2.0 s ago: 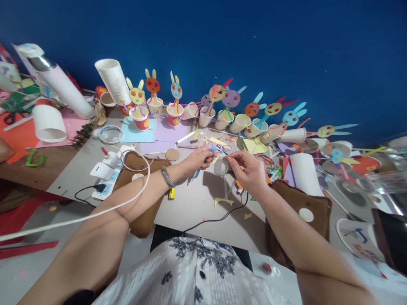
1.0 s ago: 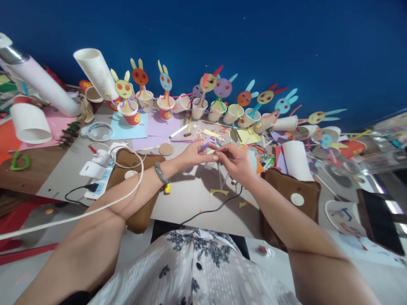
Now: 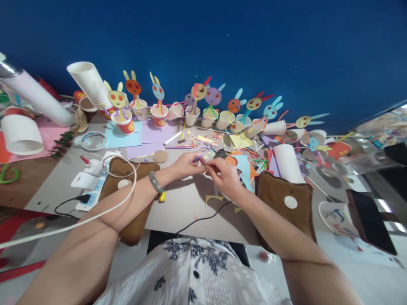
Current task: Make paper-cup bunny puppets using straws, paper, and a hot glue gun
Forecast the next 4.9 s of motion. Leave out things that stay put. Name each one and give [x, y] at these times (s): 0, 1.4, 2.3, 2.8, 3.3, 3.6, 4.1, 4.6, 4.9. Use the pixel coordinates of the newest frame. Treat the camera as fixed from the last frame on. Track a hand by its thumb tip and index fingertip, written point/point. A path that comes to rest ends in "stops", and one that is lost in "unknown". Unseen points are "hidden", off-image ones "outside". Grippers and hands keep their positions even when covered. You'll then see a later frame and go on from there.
black-handled scissors: hidden hidden [240, 142] [256, 135] [247, 155] [248, 158] [239, 154] [213, 154] [213, 153]
right hand: [206, 164]/[206, 169] [244, 157]/[242, 151] [240, 140]/[245, 140] [266, 137]/[263, 142] [259, 153]/[256, 160] [263, 154]/[260, 162] [249, 152]/[250, 161] [217, 154]/[223, 156] [212, 160]/[223, 155]

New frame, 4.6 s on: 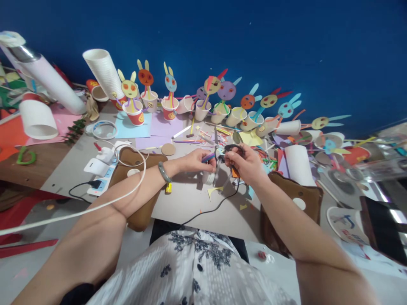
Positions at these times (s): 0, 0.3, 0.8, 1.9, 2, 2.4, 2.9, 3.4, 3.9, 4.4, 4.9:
black-handled scissors: [224, 150] [223, 149] [216, 150] [218, 152] [221, 151] [253, 147] [253, 171] [244, 177] [238, 171] [240, 169] [239, 173]
left hand: [216, 172]/[213, 168] [216, 169]/[213, 167] [215, 169]/[213, 167] [216, 172]/[213, 167] [217, 171]/[213, 167] [216, 168]/[212, 166] [213, 164]/[207, 163] [213, 161]/[208, 162] [215, 159]/[212, 163] [213, 158]/[211, 160] [211, 159]/[209, 162]
right hand: [228, 150]/[234, 152] [222, 156]/[234, 151] [237, 138]/[236, 131] [220, 156]/[222, 157] [224, 153]/[224, 155] [252, 154]/[249, 153] [253, 180]/[257, 177] [245, 183]/[251, 181] [240, 178]/[245, 174] [232, 174]/[242, 171] [239, 179]/[248, 177]

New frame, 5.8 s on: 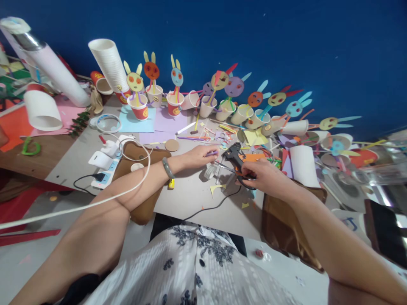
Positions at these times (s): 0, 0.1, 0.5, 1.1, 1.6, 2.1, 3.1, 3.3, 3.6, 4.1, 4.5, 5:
bundle of colored straws: [212, 153] [212, 153] [212, 153] [212, 153] [212, 154] [212, 153] [212, 153] [213, 154] [213, 153] [213, 155] [214, 158] [216, 161]
clear tape roll: [207, 172] [208, 172] [210, 171] [211, 173] [211, 174] [211, 174] [210, 175] [210, 176] [211, 175] [211, 176] [211, 178] [212, 180]
black-handled scissors: [237, 173] [237, 172] [234, 171] [235, 172] [235, 172] [258, 170] [266, 164] stops
left hand: [217, 157]/[213, 160] [217, 158]/[213, 161] [216, 158]/[212, 160] [219, 159]/[216, 160] [219, 159]/[217, 160] [218, 158]/[216, 159] [219, 158]/[216, 160] [219, 158]/[217, 160] [221, 158]/[217, 160] [218, 164]/[217, 161] [215, 171]/[217, 166] [213, 174]/[217, 169]
right hand: [240, 178]/[247, 177] [240, 178]/[245, 177] [237, 177]/[243, 176] [236, 178]/[243, 177] [239, 178]/[245, 177] [257, 174]/[263, 173] [264, 162]/[268, 163] [236, 165]/[239, 165] [218, 161]/[221, 164] [231, 143]/[233, 146] [216, 142]/[219, 145] [208, 146]/[208, 147]

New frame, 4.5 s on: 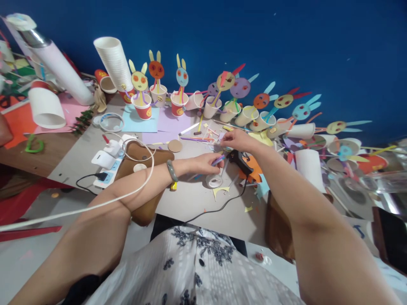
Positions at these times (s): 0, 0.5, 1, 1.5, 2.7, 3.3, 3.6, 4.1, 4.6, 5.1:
bundle of colored straws: [218, 160] [220, 164] [220, 164] [217, 159] [209, 145] [207, 141] [209, 141] [213, 158] [214, 166] [211, 167]
clear tape roll: [214, 180] [215, 183] [215, 183] [212, 177] [218, 168] [221, 166] hidden hidden hidden hidden
left hand: [219, 173]/[221, 169] [217, 177]/[221, 171] [218, 177]/[221, 172] [220, 172]/[222, 168] [226, 153]/[218, 151] [228, 148]/[219, 144] [230, 149]/[223, 145] [218, 158]/[226, 151] [223, 166]/[224, 165] [225, 166]/[218, 162]
right hand: [220, 144]/[222, 147] [212, 148]/[211, 148] [214, 148]/[215, 149] [224, 141]/[224, 140] [215, 162]/[216, 159] [219, 159]/[221, 158] [225, 151]/[227, 156] [253, 144]/[252, 148] [230, 161]/[230, 164] [230, 166]/[231, 169]

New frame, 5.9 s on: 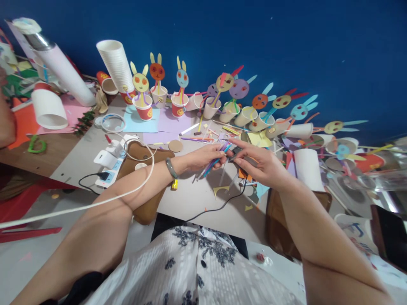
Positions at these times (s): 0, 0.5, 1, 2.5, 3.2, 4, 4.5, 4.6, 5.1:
bundle of colored straws: [214, 163] [213, 162] [213, 162] [214, 159] [217, 151] [219, 141] [219, 142] [220, 142] [222, 140]
left hand: [229, 154]/[229, 155] [227, 150]/[220, 157] [226, 156]/[228, 158] [229, 147]/[223, 153] [230, 148]/[221, 152] [229, 142]/[220, 150] [225, 146]/[218, 152] [224, 145]/[218, 152] [225, 141]/[219, 152]
right hand: [235, 160]/[236, 164] [230, 164]/[233, 167] [231, 163]/[233, 167] [231, 150]/[232, 154] [224, 144]/[232, 151] [221, 140]/[231, 148] [216, 139]/[232, 148] [216, 139]/[232, 148] [224, 145]/[230, 149]

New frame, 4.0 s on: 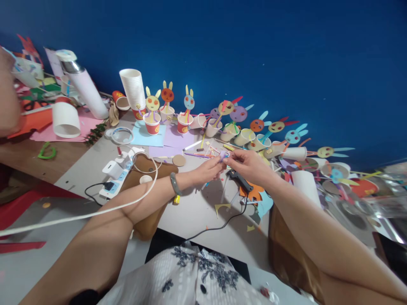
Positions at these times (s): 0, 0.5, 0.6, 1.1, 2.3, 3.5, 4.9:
bundle of colored straws: [221, 159] [221, 160] [222, 160] [225, 159] [223, 161] [221, 169] [224, 171]
left hand: [231, 161]/[222, 168] [226, 164]/[220, 170] [226, 163]/[221, 170] [227, 160]/[221, 170] [228, 154]/[223, 168] [232, 159]/[222, 167] [234, 162]/[231, 167]
right hand: [223, 159]/[232, 167] [219, 158]/[233, 166] [219, 158]/[234, 166] [226, 163]/[231, 168] [229, 164]/[232, 160] [231, 161]/[230, 160] [232, 161]/[234, 163]

